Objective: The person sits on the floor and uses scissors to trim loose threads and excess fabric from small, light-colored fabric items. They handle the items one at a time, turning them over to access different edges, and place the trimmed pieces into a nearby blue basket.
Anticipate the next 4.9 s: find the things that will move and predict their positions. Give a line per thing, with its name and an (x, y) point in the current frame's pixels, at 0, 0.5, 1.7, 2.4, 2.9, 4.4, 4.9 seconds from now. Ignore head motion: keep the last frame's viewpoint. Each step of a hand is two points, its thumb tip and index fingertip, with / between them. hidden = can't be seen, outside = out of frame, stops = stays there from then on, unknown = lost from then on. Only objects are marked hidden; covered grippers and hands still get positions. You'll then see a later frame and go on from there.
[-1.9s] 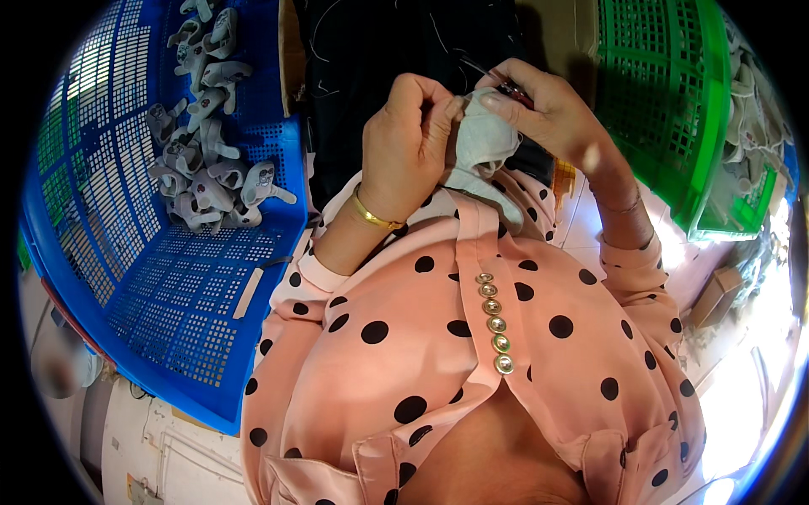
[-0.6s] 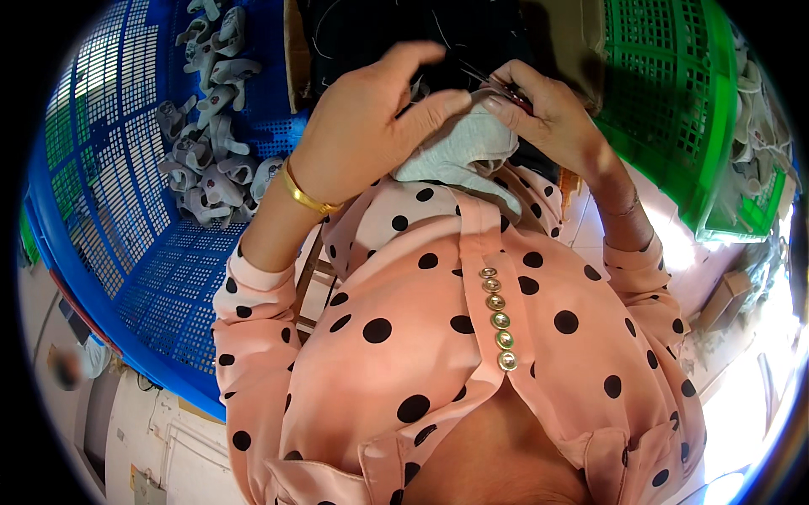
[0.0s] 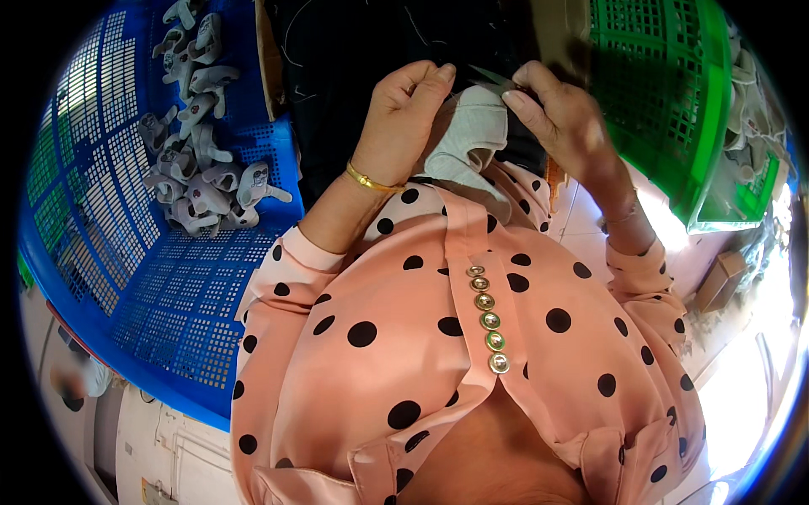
small pale fabric baby shoe with tractor print: (468, 141) (465, 148) (442, 119) (447, 119) (447, 121) (451, 206) (447, 144)
thread snips with dark red handle: (503, 81) (493, 103) (504, 100) (490, 135) (486, 150) (394, 118) (498, 80)
left hand: (454, 70)/(439, 108) (457, 75)/(438, 113) (429, 162)/(427, 149) (434, 154)/(432, 144) (437, 157)/(429, 148) (411, 181)/(396, 182) (430, 82)/(430, 83)
right hand: (500, 104)/(523, 94) (490, 120)/(532, 104) (471, 126)/(492, 94) (474, 158)/(509, 139) (487, 163)/(527, 145) (411, 140)/(434, 112) (484, 94)/(523, 86)

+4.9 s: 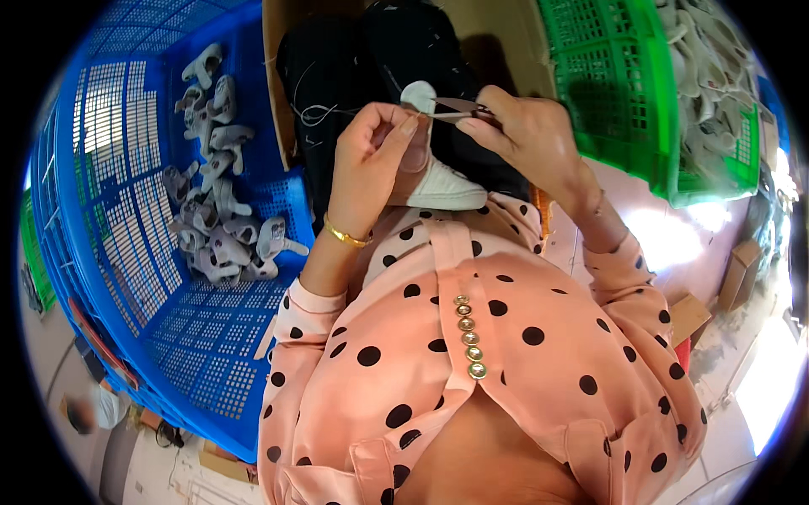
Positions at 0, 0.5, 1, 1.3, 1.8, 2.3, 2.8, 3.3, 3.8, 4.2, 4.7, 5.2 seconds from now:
small pale fabric baby shoe with tractor print: (432, 170) (429, 165) (426, 162) (425, 163) (437, 169) (432, 159) (399, 113) (416, 179) (412, 177) (412, 178) (404, 173) (413, 174)
thread snips with dark red handle: (468, 110) (464, 103) (463, 94) (461, 94) (445, 92) (449, 74) (482, 63) (443, 113) (430, 113) (427, 86) (431, 81) (430, 95)
left hand: (411, 119)/(412, 121) (408, 114)/(410, 118) (409, 116)/(410, 118) (408, 117)/(409, 119) (416, 147)/(416, 146) (416, 152)/(398, 132) (422, 138)/(399, 116) (406, 141)/(401, 137) (403, 138)/(399, 132) (399, 148)/(398, 134) (343, 113)/(347, 112) (397, 128)/(401, 118)
right hand: (457, 123)/(490, 111) (467, 116)/(504, 102) (470, 106)/(504, 97) (466, 107)/(502, 97) (434, 110)/(454, 100) (433, 89)/(439, 99) (443, 95)/(446, 101) (433, 138)/(476, 106) (430, 125)/(474, 106) (421, 104)/(444, 106) (413, 108)/(431, 124) (427, 113)/(473, 94)

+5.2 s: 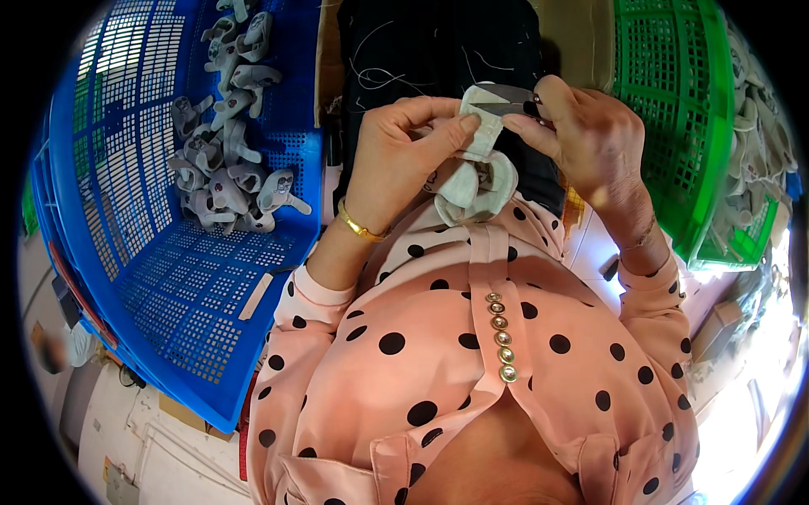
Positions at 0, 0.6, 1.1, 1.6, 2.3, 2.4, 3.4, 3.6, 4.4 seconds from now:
small pale fabric baby shoe with tractor print: (473, 174) (475, 177) (468, 182) (455, 186) (458, 190) (459, 191) (465, 182) (458, 182) (459, 186)
thread snips with dark red handle: (516, 101) (517, 105) (527, 80) (507, 130) (524, 105) (521, 113) (486, 100) (501, 126) (479, 137)
left hand: (472, 122)/(474, 112) (471, 134)/(469, 115) (462, 120)/(465, 126) (436, 114)/(443, 126) (433, 125)/(442, 135) (435, 125)/(444, 135) (442, 164)/(444, 149) (440, 159)/(443, 151) (441, 158)/(444, 151)
right hand: (507, 118)/(558, 115) (518, 119)/(555, 117) (493, 105)/(514, 94) (504, 147)/(548, 137) (507, 138)/(527, 120) (497, 143)/(519, 120) (467, 124)/(473, 128) (480, 144)/(510, 128) (475, 142)/(515, 133)

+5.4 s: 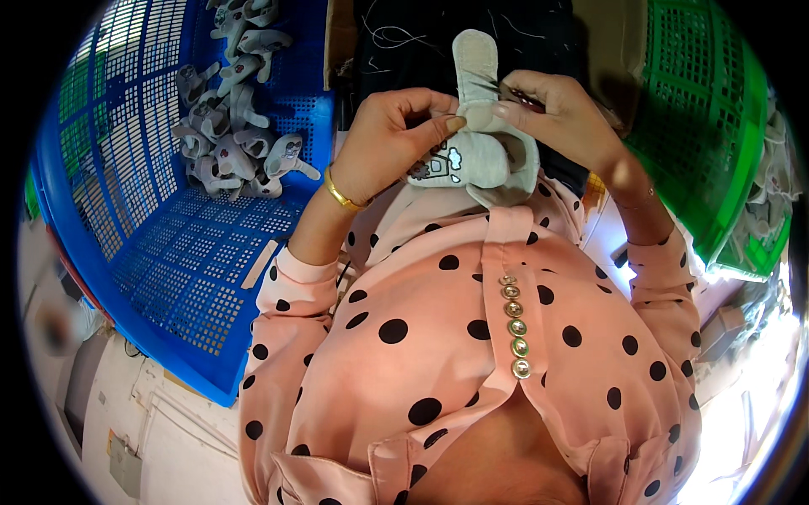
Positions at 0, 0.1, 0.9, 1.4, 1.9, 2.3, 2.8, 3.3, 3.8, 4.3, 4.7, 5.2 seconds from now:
small pale fabric baby shoe with tractor print: (483, 154) (483, 154) (479, 155) (474, 150) (474, 151) (472, 155) (481, 124) (522, 126) (510, 143) (514, 145) (514, 146) (522, 145)
thread snips with dark red handle: (513, 93) (511, 86) (511, 91) (521, 90) (519, 93) (529, 77) (575, 110) (556, 108) (569, 91) (564, 88) (604, 116) (581, 105)
left hand: (460, 125)/(461, 114) (457, 122)/(454, 107) (438, 97)/(435, 95) (445, 101)/(457, 93) (467, 117)/(472, 113) (455, 115)/(464, 111) (446, 79)/(453, 81) (501, 176)/(517, 143) (506, 120)/(521, 99) (523, 107)/(517, 98) (520, 104)/(520, 95) (527, 100)/(531, 91)
right hand: (498, 108)/(505, 103) (495, 108)/(505, 108) (490, 112)/(497, 114) (502, 106)/(499, 108) (492, 114)/(492, 106) (508, 88)/(514, 75) (545, 124)/(566, 88) (552, 122)/(561, 100) (566, 113)/(576, 119) (557, 105)/(567, 112) (596, 131)/(634, 135) (618, 128)/(615, 105)

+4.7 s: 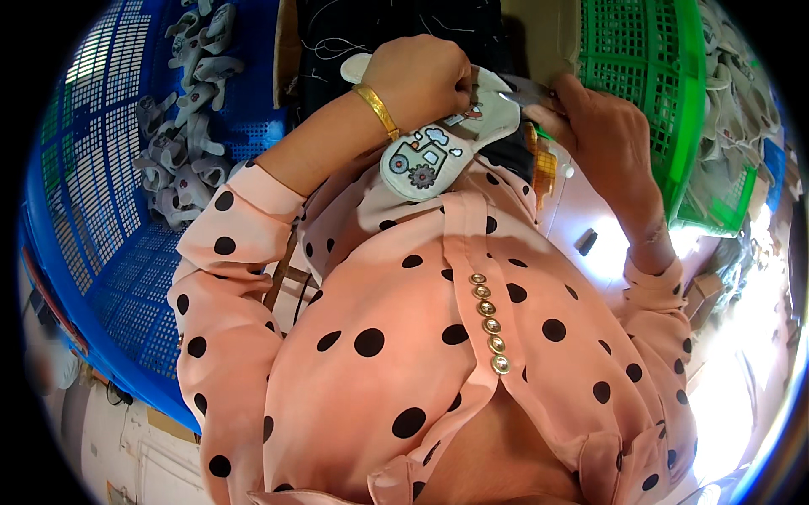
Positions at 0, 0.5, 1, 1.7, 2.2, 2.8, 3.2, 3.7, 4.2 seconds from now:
small pale fabric baby shoe with tractor print: (455, 139) (463, 136) (466, 138) (467, 135) (462, 94) (408, 146) (407, 177) (404, 181) (403, 182)
thread snips with dark red handle: (537, 95) (517, 91) (508, 92) (533, 94) (544, 91) (461, 58) (455, 109) (434, 121) (434, 122)
left hand: (457, 98)/(457, 90) (462, 93)/(466, 85) (464, 95)/(468, 88) (459, 99)/(455, 89) (326, 17)/outside (400, 92)/(404, 87) (369, 141)/(381, 130) stops
right hand: (532, 110)/(569, 108) (556, 107)/(549, 85) (556, 115)/(543, 94) (529, 120)/(559, 93) (518, 94)/(529, 94) (431, 85)/(441, 89) (434, 138)/(463, 110) (425, 143)/(463, 120) (430, 141)/(466, 122)

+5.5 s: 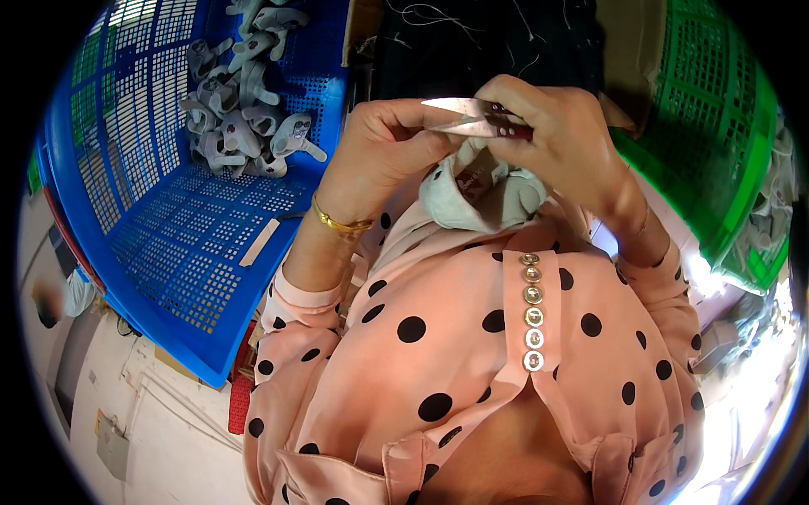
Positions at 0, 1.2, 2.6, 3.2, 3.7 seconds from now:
thread snips with dark red handle: (483, 119) (511, 128) (506, 129) (505, 134) (552, 90)
left hand: (452, 135)/(465, 122) (434, 129)/(449, 126) (435, 139)/(453, 135) (437, 141)/(456, 135) (454, 158)/(459, 138)
right hand: (492, 125)/(496, 92) (496, 151)/(536, 124) (502, 152)/(531, 126) (502, 155)/(534, 135) (555, 113)/(543, 134)

